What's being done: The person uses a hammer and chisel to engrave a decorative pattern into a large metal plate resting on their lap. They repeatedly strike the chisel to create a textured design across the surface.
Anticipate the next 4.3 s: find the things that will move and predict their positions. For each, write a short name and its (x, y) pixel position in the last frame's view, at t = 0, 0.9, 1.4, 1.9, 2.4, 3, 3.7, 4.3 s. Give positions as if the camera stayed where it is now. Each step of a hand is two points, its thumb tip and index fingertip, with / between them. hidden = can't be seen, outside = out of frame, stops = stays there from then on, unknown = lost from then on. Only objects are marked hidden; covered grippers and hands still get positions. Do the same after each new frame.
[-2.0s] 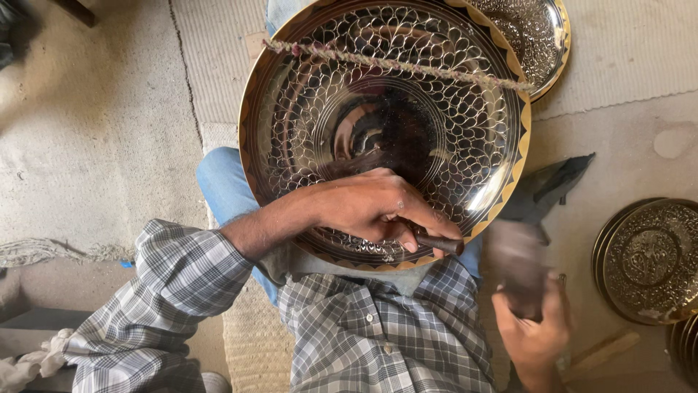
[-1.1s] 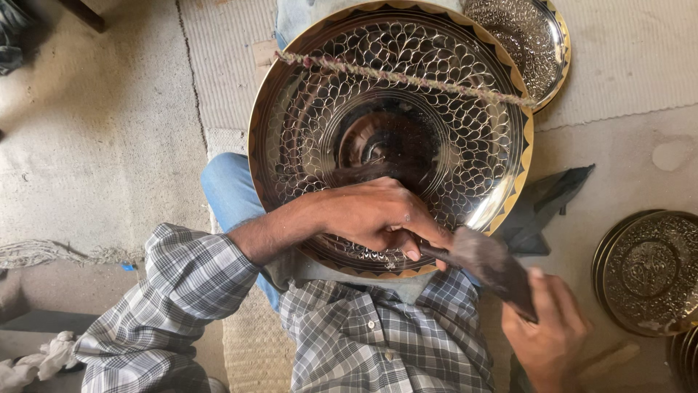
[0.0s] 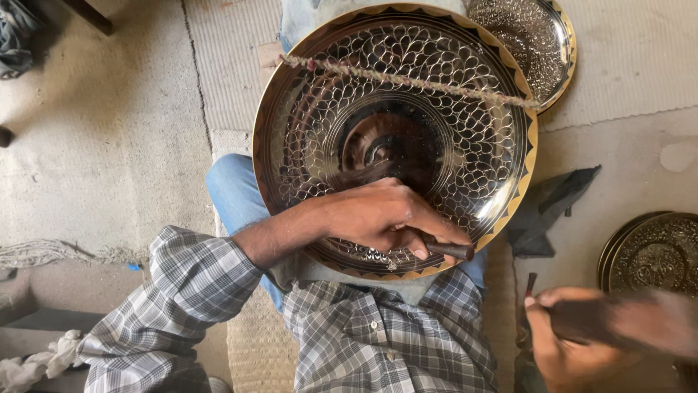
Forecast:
dark wooden mallet: (624, 323) (564, 287) (575, 271) (515, 268) (571, 266) (565, 280) (581, 358) (514, 302)
metal chisel: (445, 248) (449, 244) (449, 248) (445, 249) (452, 249) (445, 238) (428, 263) (431, 263)
left hand: (416, 241)/(468, 242) (429, 250)/(471, 236) (432, 259)/(471, 238) (432, 252)/(469, 241) (432, 253)/(476, 241) (424, 240)/(471, 230) (402, 256)/(452, 258) (404, 261)/(455, 256)
right hand: (533, 300)/(563, 297) (514, 297)/(568, 277) (514, 291)/(562, 268) (524, 295)/(559, 266) (522, 295)/(556, 261) (504, 297)/(559, 265) (517, 328)/(526, 329) (491, 310)/(510, 299)

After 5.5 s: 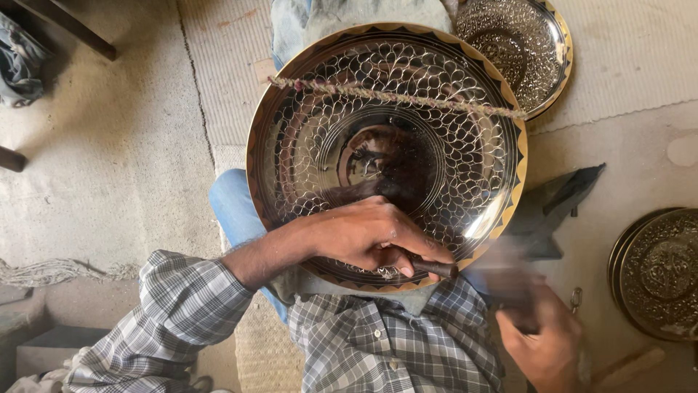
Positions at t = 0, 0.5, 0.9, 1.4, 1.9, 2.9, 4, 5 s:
dark wooden mallet: (506, 286) (545, 283) (523, 286) (594, 325) (592, 282) (546, 247) (541, 252) (517, 214)
metal chisel: (429, 266) (430, 265) (432, 250) (428, 259) (428, 251) (429, 252) (420, 227) (420, 226)
left hand: (405, 268)/(453, 257) (409, 270)/(447, 254) (409, 253)/(450, 240) (406, 260)/(449, 254) (415, 265)/(449, 238) (410, 258)/(445, 241) (416, 244)/(435, 211) (402, 239)/(426, 208)
right hand: (500, 310)/(523, 281) (502, 306)/(533, 281) (493, 298)/(515, 281) (514, 306)/(579, 299) (499, 300)/(539, 295) (504, 289)/(531, 248) (510, 281)/(561, 246) (518, 262)/(542, 198)

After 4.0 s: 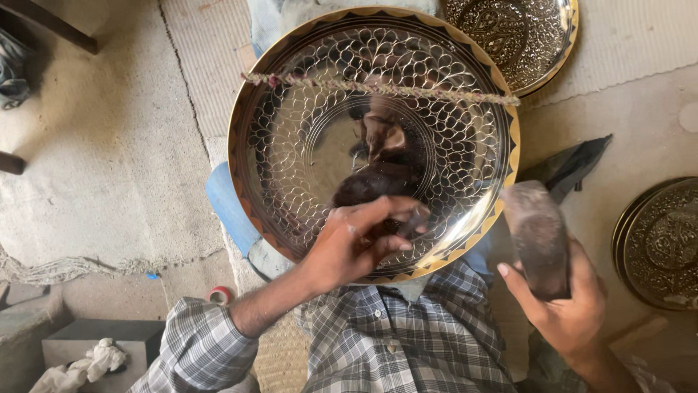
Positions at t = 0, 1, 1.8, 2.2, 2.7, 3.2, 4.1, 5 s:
dark wooden mallet: (539, 240) (513, 204) (503, 202) (510, 201) (475, 219) (523, 195) (449, 193) (447, 198)
metal chisel: (410, 225) (411, 222) (413, 223) (414, 222) (410, 226) (378, 211) (385, 210) (379, 219)
left hand: (408, 242)/(425, 208) (394, 236)/(417, 204) (390, 239)/(414, 205) (386, 239)/(415, 205) (392, 237)/(414, 215) (390, 229)/(380, 193) (395, 228)/(385, 193) (398, 227)/(389, 197)
right hand: (508, 270)/(559, 233) (515, 253)/(538, 187) (518, 254)/(531, 184) (514, 258)/(526, 181) (519, 253)/(523, 188) (511, 242)/(552, 177) (514, 230)/(484, 173) (520, 220)/(483, 158)

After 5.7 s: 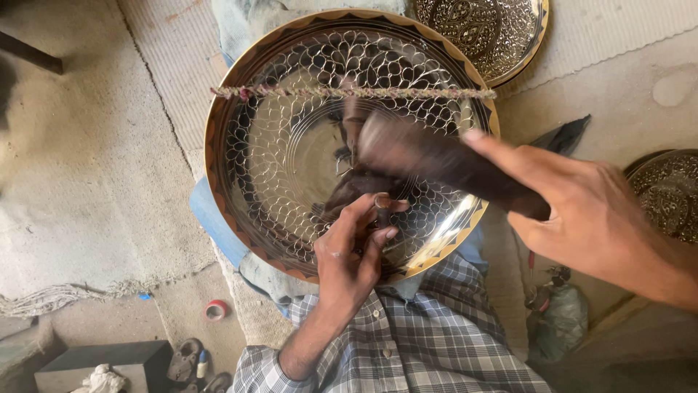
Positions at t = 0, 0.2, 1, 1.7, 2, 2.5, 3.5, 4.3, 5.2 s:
dark wooden mallet: (452, 164) (464, 156) (557, 271) (495, 286) (610, 339) (498, 284) (495, 275) (545, 269) (545, 257)
metal chisel: (382, 211) (384, 214) (426, 281) (425, 286) (429, 279) (430, 280) (426, 281) (423, 251) (424, 256)
left hand: (388, 230)/(380, 199) (391, 232)/(384, 200) (408, 295)/(450, 275) (409, 296)/(452, 281) (410, 296)/(450, 272) (413, 293)/(457, 268) (413, 295)/(444, 280) (418, 271)/(447, 239) (407, 266)/(441, 243)
right hand: (507, 212)/(469, 150) (508, 214)/(475, 153) (496, 297)/(525, 286) (505, 310)/(536, 296) (522, 315)/(531, 320) (519, 308)/(547, 282) (522, 299)/(546, 271) (467, 264)/(502, 237) (516, 288)/(548, 262)

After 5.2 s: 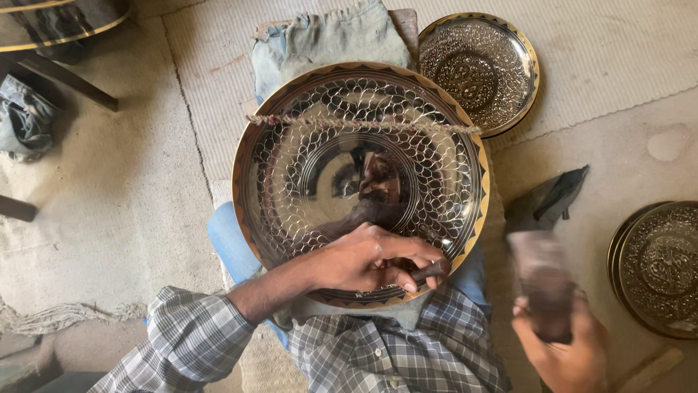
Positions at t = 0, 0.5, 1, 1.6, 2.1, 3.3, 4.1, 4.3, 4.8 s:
dark wooden mallet: (543, 286) (491, 277) (548, 259) (558, 254) (563, 287) (474, 247) (471, 240) (471, 241) (518, 224)
metal chisel: (426, 272) (425, 274) (429, 273) (430, 271) (416, 238) (416, 251) (417, 250) stops
left hand: (410, 282)/(443, 259) (405, 277)/(437, 269) (413, 282)/(441, 259) (411, 279)/(442, 257) (410, 263)/(426, 224) (416, 270)/(432, 239) (415, 267)/(434, 233) stops
right hand: (517, 317)/(546, 290) (520, 314)/(540, 270) (523, 305)/(543, 259) (521, 299)/(541, 259) (480, 277)/(525, 244) (514, 282)/(507, 244) (518, 274)/(503, 224) (518, 276)/(503, 226) (510, 277)/(516, 230)

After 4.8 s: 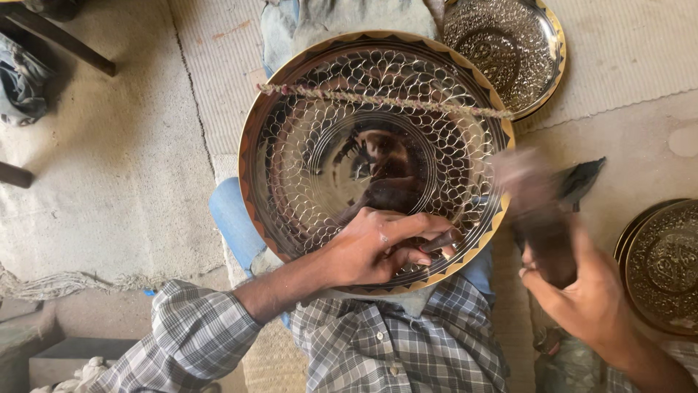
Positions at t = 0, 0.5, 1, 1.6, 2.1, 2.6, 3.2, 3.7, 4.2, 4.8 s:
dark wooden mallet: (539, 218) (542, 212) (480, 222) (528, 193) (482, 218) (532, 192) (528, 197) (505, 184) (508, 181) (514, 174)
metal chisel: (436, 242) (425, 220) (428, 232) (430, 225) (425, 229) (431, 225) (415, 217) (415, 210) (419, 211) (420, 212)
left hand: (427, 260)/(449, 224) (425, 240)/(435, 207) (421, 248)/(440, 220) (413, 236)/(432, 209) (407, 237)/(434, 212) (418, 241)/(433, 210) (412, 227)/(420, 207) (412, 224)/(418, 198) stops
right hand: (524, 273)/(537, 225) (523, 263)/(560, 200) (524, 255)/(520, 216) (526, 256)/(544, 183) (538, 252)/(512, 190) (529, 257)/(546, 182) (536, 226)/(570, 176) (523, 235)/(545, 168) (524, 238)/(536, 162) (525, 239)/(538, 160)

